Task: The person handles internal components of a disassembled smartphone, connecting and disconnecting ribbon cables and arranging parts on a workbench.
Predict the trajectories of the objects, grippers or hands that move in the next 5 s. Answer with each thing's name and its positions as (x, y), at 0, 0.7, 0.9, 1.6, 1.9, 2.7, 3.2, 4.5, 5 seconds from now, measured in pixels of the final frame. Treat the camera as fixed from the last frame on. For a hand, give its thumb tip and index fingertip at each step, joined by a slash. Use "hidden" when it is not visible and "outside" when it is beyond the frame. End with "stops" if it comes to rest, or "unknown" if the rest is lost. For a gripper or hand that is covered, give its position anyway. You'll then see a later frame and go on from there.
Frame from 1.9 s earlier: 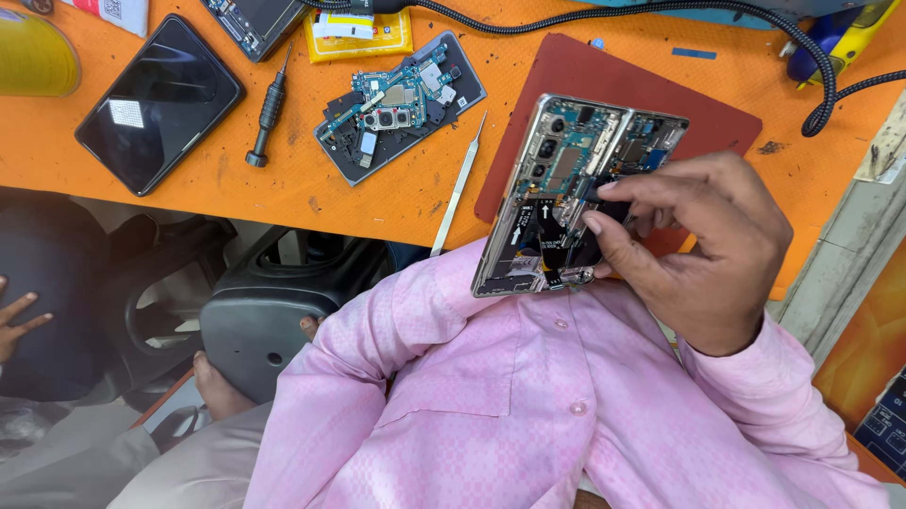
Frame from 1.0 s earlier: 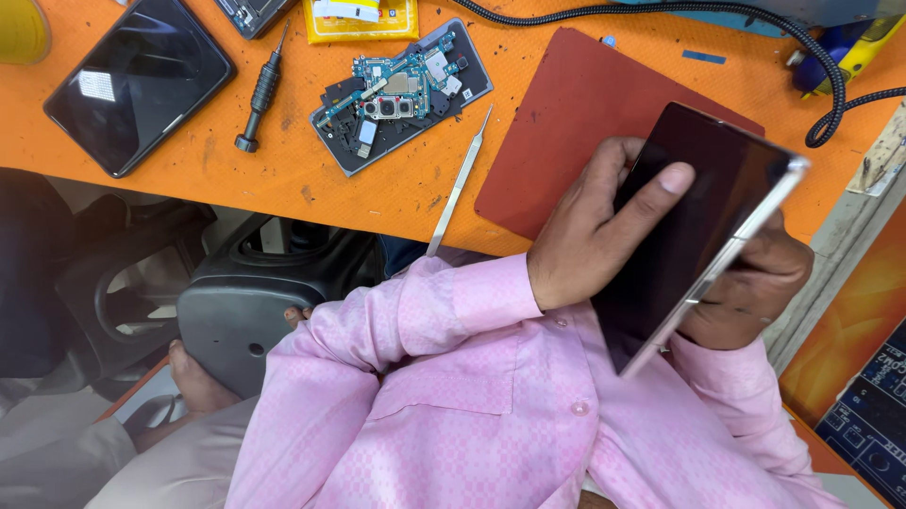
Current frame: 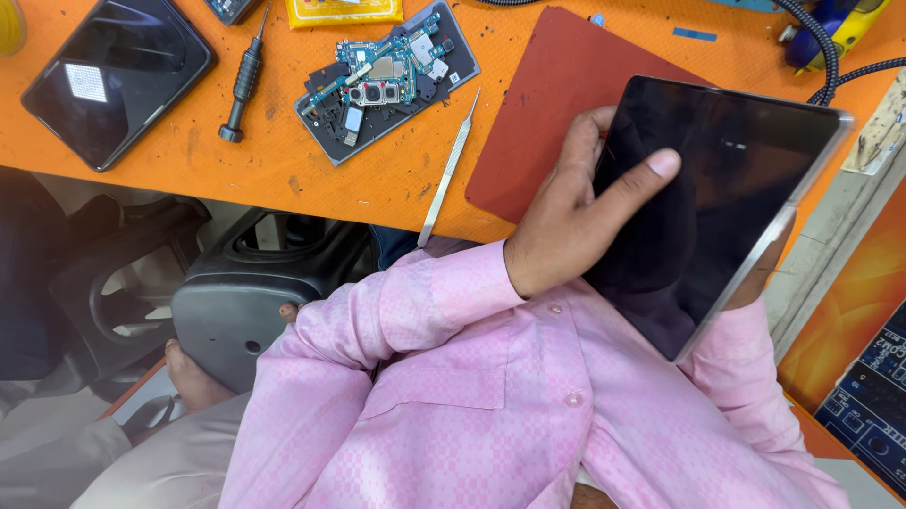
foldable smartphone with exposed internals: (708, 212) (595, 188) (595, 190) (602, 199) (604, 199) (597, 199) (581, 196) (592, 190) (599, 189)
curved black ribbon cable: hidden (580, 236) (580, 239) (595, 249) (596, 249) (569, 252) (549, 252) (572, 240) (579, 239)
left hand: (660, 158)/(644, 130) (605, 170)/(655, 170) (609, 173)/(655, 175) (629, 149)/(681, 141) (627, 160)/(677, 148) (643, 179)/(691, 163) (581, 160)/(640, 163) (589, 173)/(622, 196) (606, 166)/(638, 197)
right hand: (667, 183)/(667, 178) (590, 205)/(614, 185) (587, 210)/(612, 188) (602, 220)/(621, 196) (606, 224)/(622, 198) (631, 219)/(661, 212) (648, 169)/(677, 153) (618, 179)/(643, 161) (630, 185)/(635, 163)

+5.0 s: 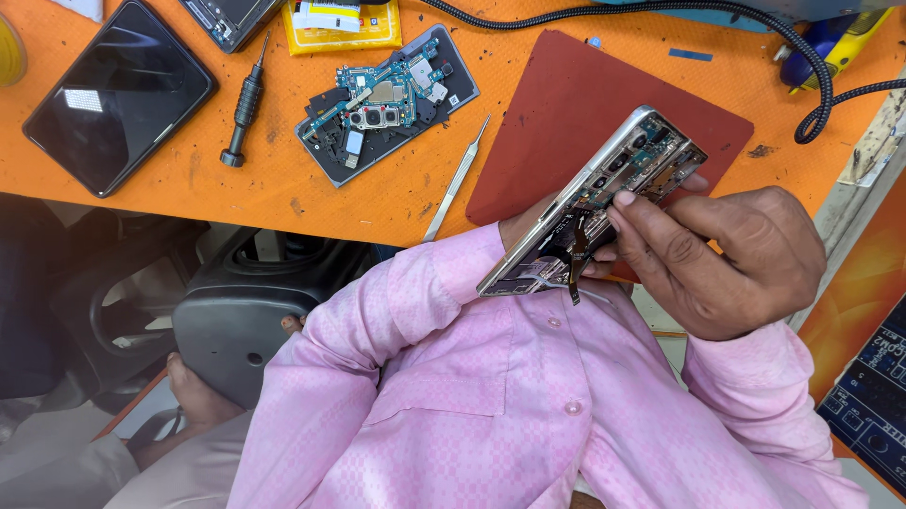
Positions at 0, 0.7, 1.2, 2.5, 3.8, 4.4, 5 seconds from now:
foldable smartphone with exposed internals: (595, 205) (597, 218) (587, 204) (590, 204) (573, 187) (595, 205) (597, 209)
curved black ribbon cable: (576, 254) (593, 262) hidden hidden hidden hidden (596, 248)
short dark flex cable: hidden hidden hidden hidden (584, 174) (608, 200) (610, 197)
left hand: (601, 183)/(633, 212) (626, 173)/(672, 148) (596, 147)/(624, 101) (612, 164)/(629, 97) (601, 155)/(673, 132) (652, 181)/(698, 157) (602, 220)/(629, 188)
right hand: (624, 209)/(629, 191) (637, 248)/(664, 224) (596, 250)/(636, 215) (599, 222)/(619, 213) (590, 246)/(611, 227) (585, 258)/(601, 239) (592, 254)/(611, 228)

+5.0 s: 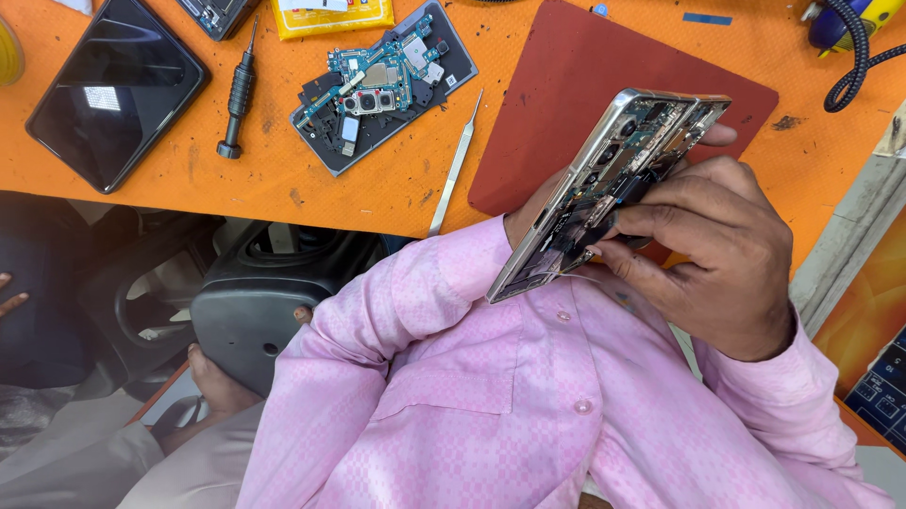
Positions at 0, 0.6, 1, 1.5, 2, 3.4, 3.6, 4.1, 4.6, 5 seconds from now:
foldable smartphone with exposed internals: (606, 191) (605, 180) (604, 179) (610, 184) (598, 165) (489, 168) (542, 187) (584, 215) (608, 191) (610, 180)
curved black ribbon cable: (602, 233) (604, 230) (605, 229) (606, 226) (599, 225) (627, 163) (627, 163) (627, 163) hidden hidden
short dark flex cable: (618, 178) (621, 176) (621, 174) (619, 168) (617, 161) (491, 154) (554, 188) (622, 223) (643, 207) (631, 193)
left hand: (611, 203)/(639, 168) (598, 217)/(627, 186) (593, 205)/(622, 189) (617, 201)/(646, 162) (602, 193)/(638, 155) (466, 103)/(612, 83) (509, 145)/(658, 161) (603, 220)/(661, 232) (474, 138)/(576, 153) (534, 225)/(543, 150)
right hand: (597, 240)/(617, 212) (594, 240)/(614, 216) (595, 242)/(609, 219) (604, 236)/(618, 208) (594, 238)/(614, 215) (621, 194)/(675, 130) (664, 180)/(716, 108) (662, 188)/(642, 150) (712, 162)/(690, 151) (697, 168)/(686, 152)

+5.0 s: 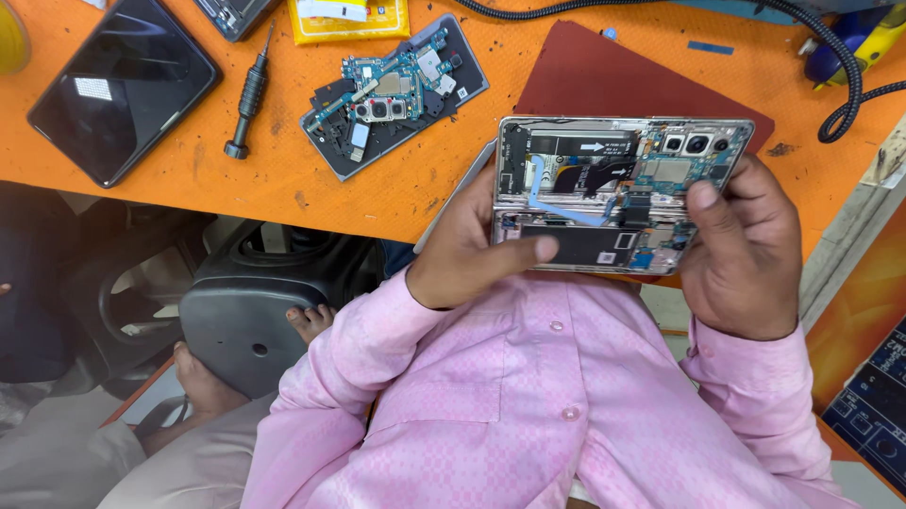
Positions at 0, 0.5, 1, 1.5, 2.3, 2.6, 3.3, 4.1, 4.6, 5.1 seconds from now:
foldable smartphone with exposed internals: (616, 195) (609, 209) (604, 208) (604, 207) (598, 208) (600, 207) (598, 207) (605, 209) (603, 217) (600, 216)
short dark flex cable: (636, 209) (631, 217) (626, 219) (626, 216) (626, 216) (624, 217) (621, 215) (624, 223) (621, 231) (618, 230)
left hand: (542, 234)/(553, 163) (567, 227)/(568, 195) (564, 225)/(563, 192) (564, 227)/(563, 186) (565, 227)/(563, 192) (562, 228)/(563, 189) (559, 227)/(562, 189) (558, 232)/(567, 188) stops
right hand: (698, 189)/(688, 173) (664, 217)/(699, 204) (630, 227)/(638, 204) (634, 226)/(635, 201) (650, 225)/(637, 197) (655, 221)/(650, 198) (639, 224)/(643, 218) (642, 240)/(632, 210) (635, 249)/(626, 218) (626, 232)/(635, 207)

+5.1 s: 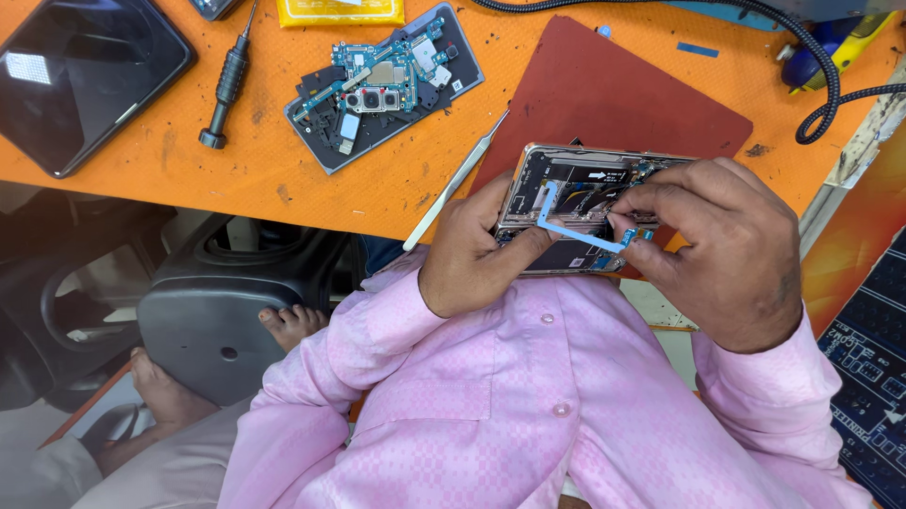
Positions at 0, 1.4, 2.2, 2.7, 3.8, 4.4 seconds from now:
foldable smartphone with exposed internals: (592, 209) (595, 195) (608, 193) (621, 199) (527, 142) (485, 139)
short dark flex cable: (610, 223) (617, 230) (624, 229) (621, 239) (628, 222) (625, 160)
left hand: (549, 231)/(555, 187) (547, 212)/(548, 161) (554, 232)/(551, 188) (565, 247)/(551, 206) (483, 197)/(460, 163) (435, 197)/(409, 154)
right hand: (617, 225)/(627, 199) (629, 237)/(648, 226) (621, 234)/(645, 216) (627, 226)/(650, 219) (660, 217)/(699, 209) (664, 176)/(683, 164)

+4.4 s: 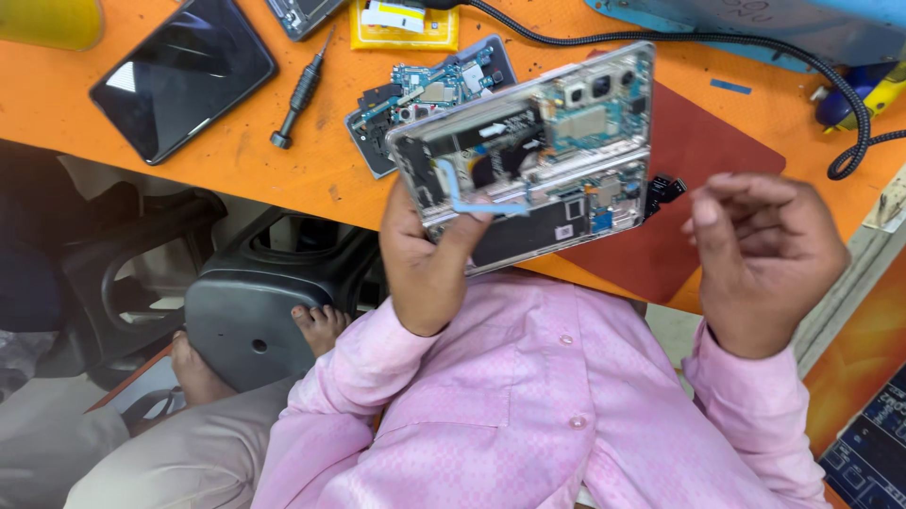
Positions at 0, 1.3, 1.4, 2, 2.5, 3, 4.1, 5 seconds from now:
foldable smartphone with exposed internals: (531, 160) (708, 189) (708, 197) (653, 208) (656, 248) (674, 197) (572, 152) (587, 166)
left hand: (480, 207)/(460, 167) (588, 298)/(622, 266) (584, 289)/(581, 195) (564, 244)/(570, 219) (529, 253)/(540, 230) (568, 233)/(564, 207) (550, 179)/(546, 141) (538, 191)/(541, 152)
right hand: (698, 207)/(718, 198) (682, 271)/(684, 209) (687, 277)/(704, 203) (694, 282)/(690, 193) (636, 275)/(656, 176) (633, 228)/(650, 201) (642, 279)/(665, 175) (582, 259)/(576, 205)

